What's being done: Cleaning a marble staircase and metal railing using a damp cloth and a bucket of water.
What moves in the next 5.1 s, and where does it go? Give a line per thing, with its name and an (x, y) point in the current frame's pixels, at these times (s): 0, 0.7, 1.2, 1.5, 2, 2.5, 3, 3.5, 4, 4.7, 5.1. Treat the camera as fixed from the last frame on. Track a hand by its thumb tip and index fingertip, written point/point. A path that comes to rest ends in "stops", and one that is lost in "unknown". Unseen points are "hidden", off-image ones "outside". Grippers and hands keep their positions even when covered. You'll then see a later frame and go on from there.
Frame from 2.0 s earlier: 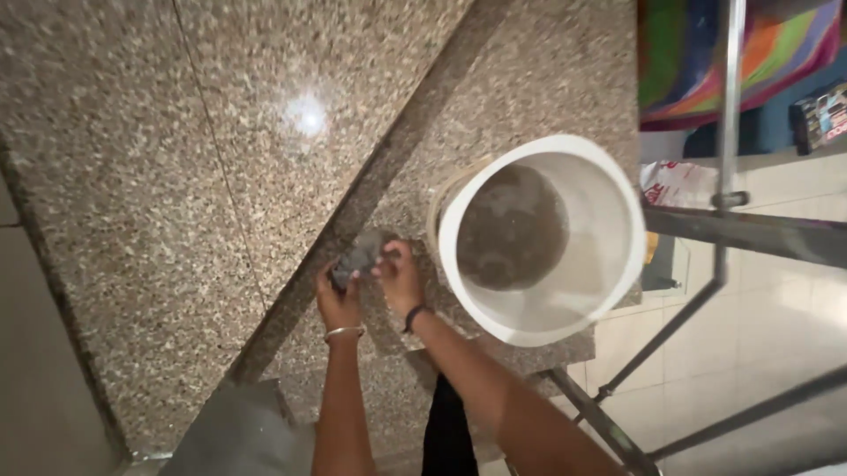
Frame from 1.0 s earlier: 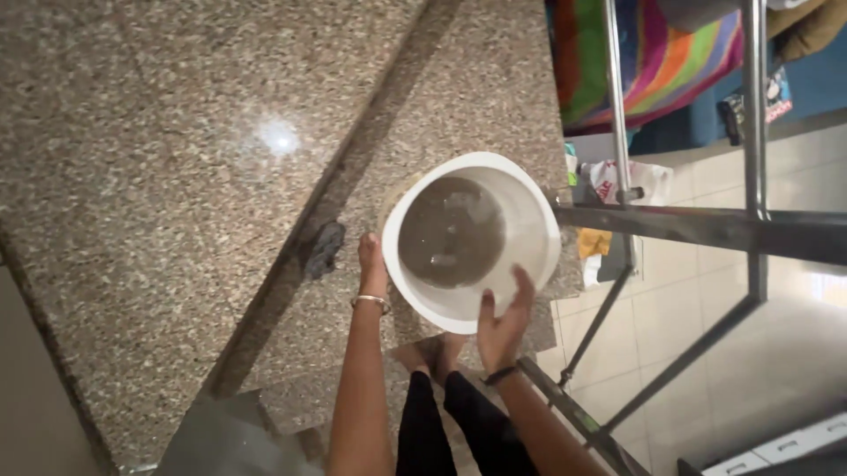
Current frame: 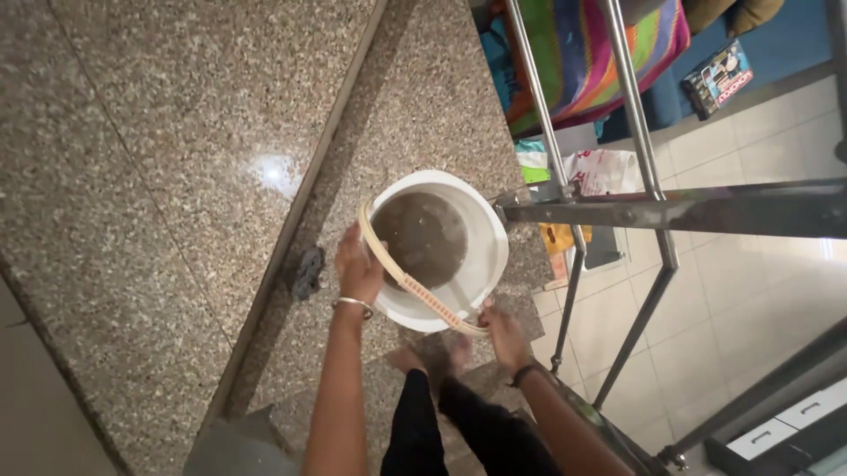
white plastic bucket: (434, 250) (440, 247) (450, 267) (452, 265) (440, 267) (441, 319) (465, 411) (429, 442) (364, 438) (352, 415) (347, 400)
left hand: (380, 248)/(356, 223) (402, 252)/(361, 218) (391, 214)/(360, 177) (378, 216)/(370, 185) (370, 233)/(361, 205) (362, 307)/(338, 280) (390, 404)/(374, 384) (375, 452)/(354, 432) (322, 457)/(302, 440) (301, 440)/(288, 420) (304, 414)/(291, 408)
right hand: (487, 306)/(479, 323) (492, 306)/(483, 320) (498, 307)/(485, 310) (489, 293)/(502, 289) (487, 285)/(492, 290) (501, 311)/(511, 306) (527, 380)/(529, 375) (487, 417)/(491, 401) (423, 422)/(421, 396) (414, 397)/(409, 374) (410, 390)/(407, 365)

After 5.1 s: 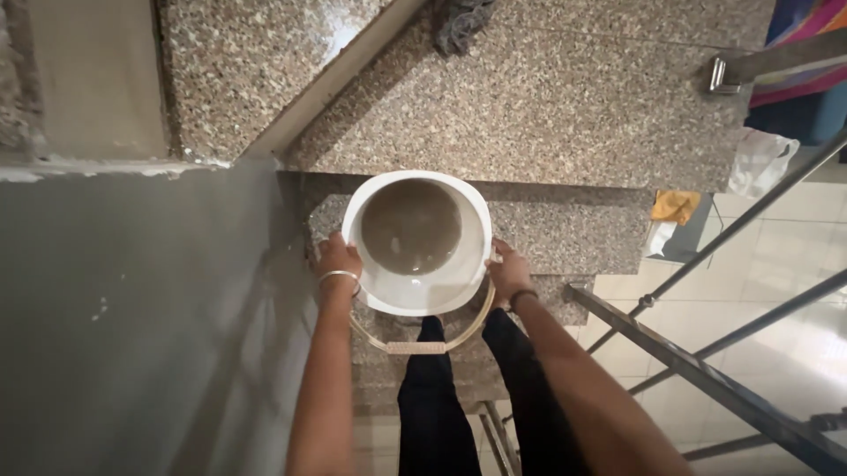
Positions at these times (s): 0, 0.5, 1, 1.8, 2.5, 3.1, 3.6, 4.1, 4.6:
grey cleaning cloth: (462, 22) (462, 22) (462, 22) (479, 21) (636, 53) (673, 41) (711, 5) outside (582, 74)
left hand: (357, 245)/(342, 236) (350, 254)/(342, 236) (441, 132)/(439, 117) (468, 36)/(466, 31) (547, 81)/(547, 71) (569, 44)/(574, 25) outside outside (505, 149)/(499, 144)
right hand: (485, 266)/(489, 241) (488, 257)/(495, 237) (498, 140)/(497, 125) (495, 60)/(495, 38) (704, 26)/(698, 34) (740, 30)/(758, 5) outside (843, 2)/outside (637, 169)/(625, 153)

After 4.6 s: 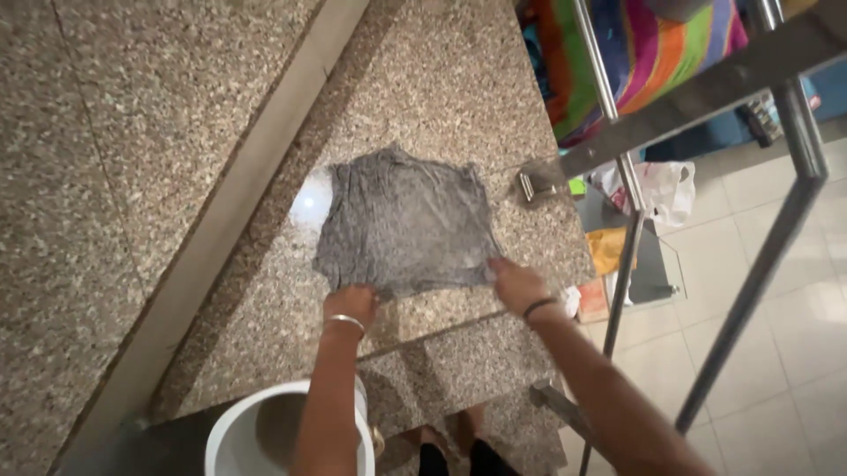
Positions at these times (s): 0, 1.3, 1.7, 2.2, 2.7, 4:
grey cleaning cloth: (408, 222) (436, 79) (455, 56) (447, 52) (457, 105) (472, 267)
left hand: (369, 308)/(367, 300) (437, 121)/(424, 74) (452, 95)/(437, 64) (435, 87)/(426, 61) (436, 94)/(429, 82) (460, 303)/(456, 277)
right hand: (501, 282)/(488, 266) (437, 81)/(482, 43) (453, 59)/(496, 12) (447, 104)/(467, 69) (446, 148)/(469, 120) (483, 294)/(503, 259)

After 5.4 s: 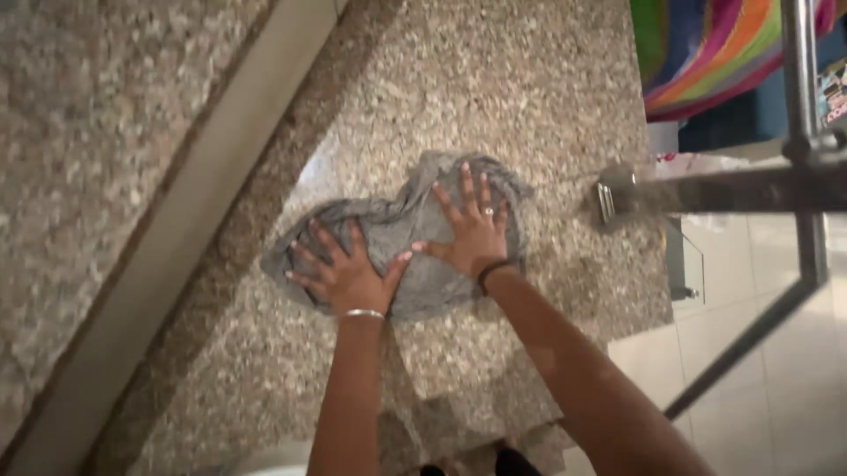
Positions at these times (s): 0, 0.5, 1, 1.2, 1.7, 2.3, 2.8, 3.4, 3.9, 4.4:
grey cleaning cloth: (404, 241) (422, 131) (421, 107) (415, 89) (383, 131) (271, 351) (240, 371) (433, 316) (597, 294) (533, 352)
left hand: (407, 254)/(345, 221) (400, 130)/(383, 98) (395, 128)/(379, 91) (394, 106)/(381, 69) (359, 181)/(349, 134) (250, 431)/(229, 396) (228, 423)/(194, 403) (432, 370)/(406, 342) (574, 310)/(570, 297) (513, 357)/(514, 349)
right hand: (414, 249)/(433, 182) (396, 111)/(422, 46) (405, 107)/(410, 35) (400, 100)/(409, 40) (375, 188)/(374, 166) (266, 424)/(237, 404) (301, 380)/(263, 384) (475, 353)/(468, 340) (621, 328)/(616, 313) (530, 382)/(525, 375)

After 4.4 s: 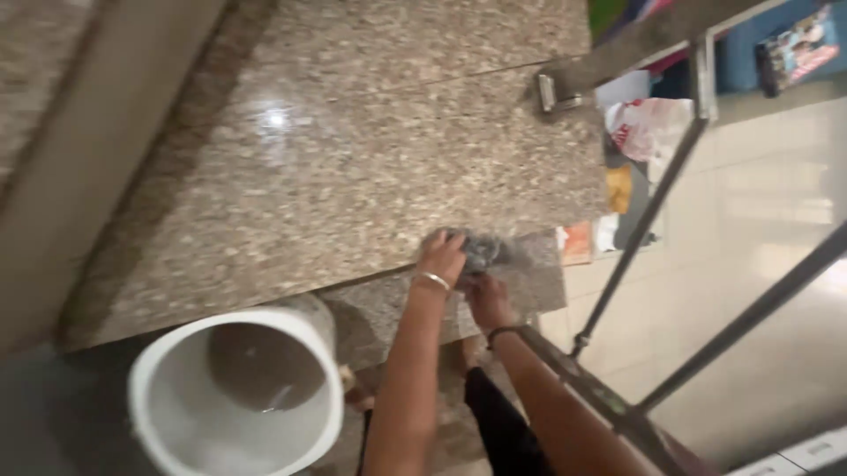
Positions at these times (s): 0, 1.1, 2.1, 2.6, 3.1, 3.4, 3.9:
white plastic bucket: (238, 393) (238, 393) (238, 393) (238, 393) (238, 393) (238, 393) (215, 375)
grey cleaning cloth: (478, 255) (242, 365) stops
left hand: (457, 255)/(460, 251) (237, 424)/(227, 381) (228, 426)/(221, 374) (223, 415)/(214, 367) (218, 422)/(210, 376) (216, 426)/(206, 383) (179, 396)/(97, 402)
right hand: (471, 280)/(467, 275) (331, 382)/(318, 358) (306, 387)/(305, 349) (302, 375)/(295, 348) (305, 368)/(289, 348) (306, 373)/(289, 353) (302, 348)/(296, 317)

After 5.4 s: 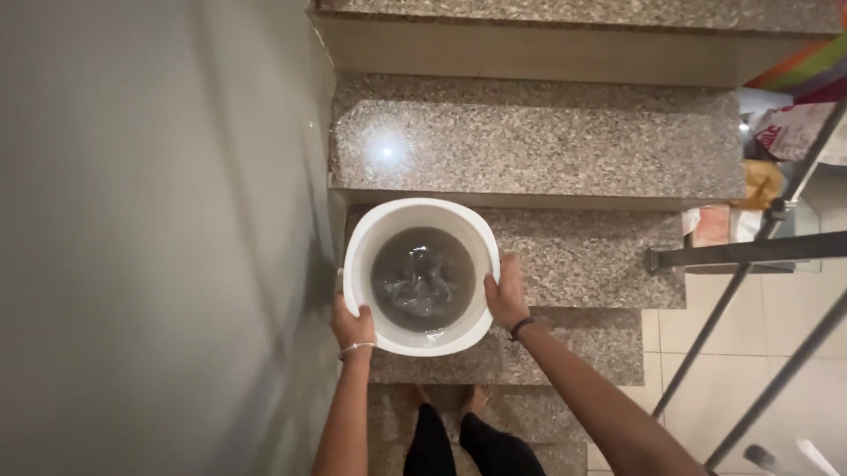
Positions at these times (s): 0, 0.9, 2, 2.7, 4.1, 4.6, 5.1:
white plastic bucket: (422, 276) (424, 257) stops
grey cleaning cloth: (420, 283) (423, 280) (420, 239) (423, 277) (433, 263) stops
left hand: (365, 303)/(351, 289) (405, 293)/(408, 270) (394, 251)/(407, 230) (423, 314)/(414, 264) (420, 232)/(411, 226) (412, 225)/(415, 227) (414, 233)/(398, 235)
right hand: (491, 275)/(495, 254) (448, 285)/(450, 271) (435, 238)/(438, 236) (438, 272)/(440, 271) (452, 256)/(435, 257) (454, 244)/(438, 254) (454, 232)/(442, 235)

